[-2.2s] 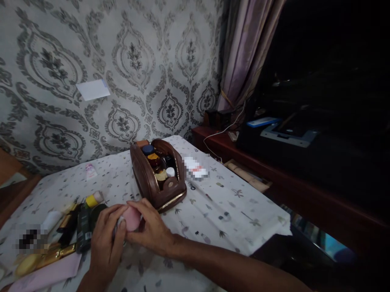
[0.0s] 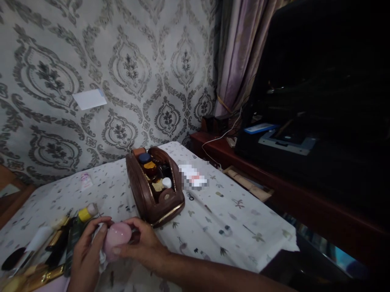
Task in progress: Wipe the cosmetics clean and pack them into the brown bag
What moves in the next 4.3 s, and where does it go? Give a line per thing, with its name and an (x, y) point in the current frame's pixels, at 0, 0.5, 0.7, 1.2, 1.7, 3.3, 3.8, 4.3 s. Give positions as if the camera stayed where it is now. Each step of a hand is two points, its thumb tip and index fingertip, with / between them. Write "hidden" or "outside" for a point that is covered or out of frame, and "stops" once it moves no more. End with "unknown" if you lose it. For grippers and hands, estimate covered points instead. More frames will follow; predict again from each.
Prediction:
pink round jar: (118, 239) (120, 235) (125, 231) (115, 245) (118, 236) (115, 248) (108, 257) (133, 206)
white wipe: (102, 255) (107, 246) (108, 242) (104, 245) (101, 245) (100, 268) (116, 259) (135, 249)
left hand: (107, 222)/(108, 220) (103, 230)/(113, 221) (111, 237)/(112, 222) (103, 224)/(109, 223) (106, 231)/(111, 225) (110, 254)/(105, 232) unknown
right hand: (108, 258)/(118, 228) (117, 242)/(121, 226) (114, 250)/(120, 224) (110, 259)/(118, 224) (116, 239)/(114, 234) (104, 280)/(109, 222) outside/(101, 237) (130, 227)/(132, 189)

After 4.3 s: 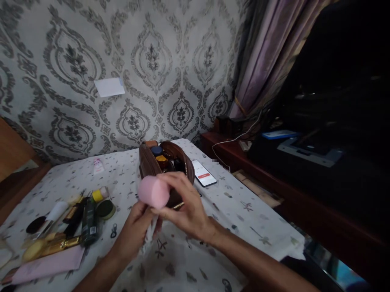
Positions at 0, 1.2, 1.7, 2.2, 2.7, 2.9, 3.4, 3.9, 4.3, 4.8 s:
pink round jar: (154, 192) hidden hidden hidden (167, 168) (168, 168) (166, 169) stops
white wipe: (150, 231) hidden hidden hidden hidden hidden hidden (92, 226) (90, 222) (99, 229)
dark green bottle: (89, 221) (89, 221) (89, 221) (89, 221) (89, 221) (89, 221) (85, 214) (82, 208) (82, 212) (93, 213)
left hand: (156, 201)/(157, 211) (158, 194)/(165, 179) (158, 194)/(164, 179) (159, 193)/(165, 180) (158, 195)/(166, 177) (158, 196)/(167, 177) (138, 206)/(146, 194) (90, 213)/(84, 208) (90, 220)/(83, 206) (100, 217)/(85, 191)
right hand: (151, 210)/(155, 177) (165, 168)/(165, 165) (162, 167)/(166, 165) (163, 166)/(165, 163) (163, 167)/(164, 163) (164, 167)/(167, 163) (144, 181)/(151, 186) (109, 224)/(110, 226) (102, 225)/(108, 219) (104, 219)/(102, 209)

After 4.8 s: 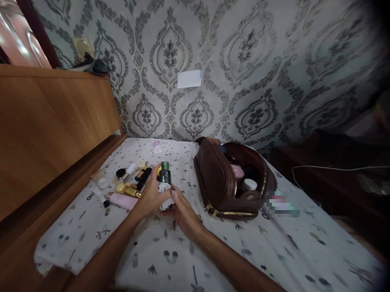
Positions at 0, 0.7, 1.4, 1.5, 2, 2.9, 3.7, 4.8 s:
white wipe: (165, 197) (162, 187) (161, 190) (164, 192) (166, 194) (168, 199) (171, 202) (172, 200)
dark green bottle: (165, 182) (170, 204) (175, 208) (177, 209) (178, 211) (179, 207) (181, 207) (181, 210)
left hand: (167, 188)/(159, 164) (163, 177)/(160, 176) (164, 178)/(164, 175) (168, 184)/(168, 175) (170, 185)/(171, 178) (176, 194)/(173, 177) (179, 203)/(175, 176) (182, 206)/(174, 177)
right hand: (175, 191)/(167, 183) (168, 214)/(167, 201) (178, 200)/(168, 208) (180, 200)/(171, 212) (180, 204)/(171, 207) (180, 198)/(175, 201) stops

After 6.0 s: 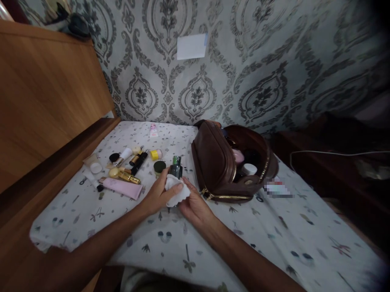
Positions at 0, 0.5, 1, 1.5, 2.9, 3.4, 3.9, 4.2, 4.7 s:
white wipe: (177, 191) (171, 191) (173, 192) (164, 186) (170, 190) (160, 193) (164, 199) (173, 199) (164, 217)
dark green bottle: (175, 174) (178, 174) (178, 182) (175, 184) (176, 180) (171, 187) (175, 192) (181, 196) (177, 214)
left hand: (181, 183)/(177, 169) (178, 193)/(179, 169) (182, 190)/(175, 184) (169, 174)/(161, 190) (175, 182)/(176, 183) (169, 202)/(168, 189) (175, 207)/(171, 191) (189, 213)/(187, 188) (178, 243)/(185, 210)
right hand: (179, 180)/(179, 176) (188, 172)/(183, 170) (190, 170)/(191, 171) (182, 175)/(184, 171) (175, 183)/(178, 172) (176, 183)/(180, 176) (179, 188)/(184, 183) (181, 198)/(178, 188) (187, 210)/(180, 200)

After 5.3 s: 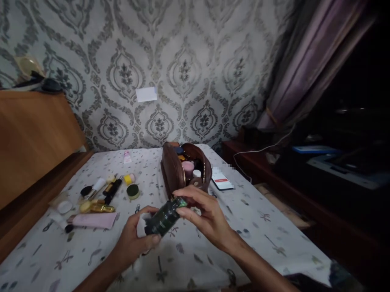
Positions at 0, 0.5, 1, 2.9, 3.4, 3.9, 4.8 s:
white wipe: (143, 228) (177, 176) (174, 170) (174, 172) (163, 177) (152, 195) hidden
dark green bottle: (165, 217) (214, 160) (199, 145) (179, 148) stops
left hand: (159, 233)/(159, 216) (191, 156)/(190, 164) (181, 170)/(184, 165) (179, 170)/(185, 163) (169, 174)/(169, 162) (158, 192)/(159, 195) (94, 191)/(89, 194)
right hand: (177, 209)/(173, 195) (242, 164)/(246, 152) (202, 140)/(201, 136) (182, 152)/(177, 147) (189, 140)/(187, 142) (161, 197)/(171, 207) (137, 209)/(142, 216)

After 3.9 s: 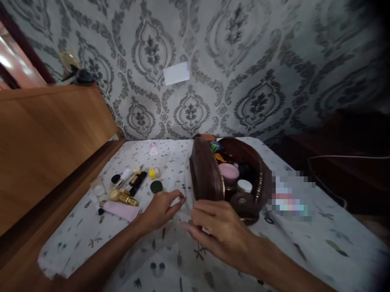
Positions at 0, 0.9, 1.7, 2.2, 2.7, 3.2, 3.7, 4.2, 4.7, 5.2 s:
white wipe: (175, 201) hidden (175, 236) (179, 233) (149, 222) (154, 207) (150, 203) (152, 200) (152, 200) (157, 200)
white-capped cosmetic bottle: (124, 177) (124, 177) (169, 202) (178, 237) (166, 222) (164, 210) (164, 206) (164, 205) (163, 203) (168, 210)
left hand: (183, 200)/(184, 203) (119, 183)/(116, 184) (167, 226)/(174, 219) (182, 219)/(189, 214) (162, 200)/(171, 206) (161, 189)/(160, 190) (159, 186)/(159, 187) (157, 186)/(158, 187) (158, 186)/(160, 190) (163, 191)/(162, 191)
right hand: (184, 220)/(199, 237) (157, 216)/(162, 224) (172, 197)/(170, 210) (167, 205)/(167, 215) (167, 209)/(159, 213) (169, 201)/(162, 207) (165, 207)/(170, 207) (157, 219)/(166, 207) (161, 212)/(162, 216) (163, 220)/(164, 201)

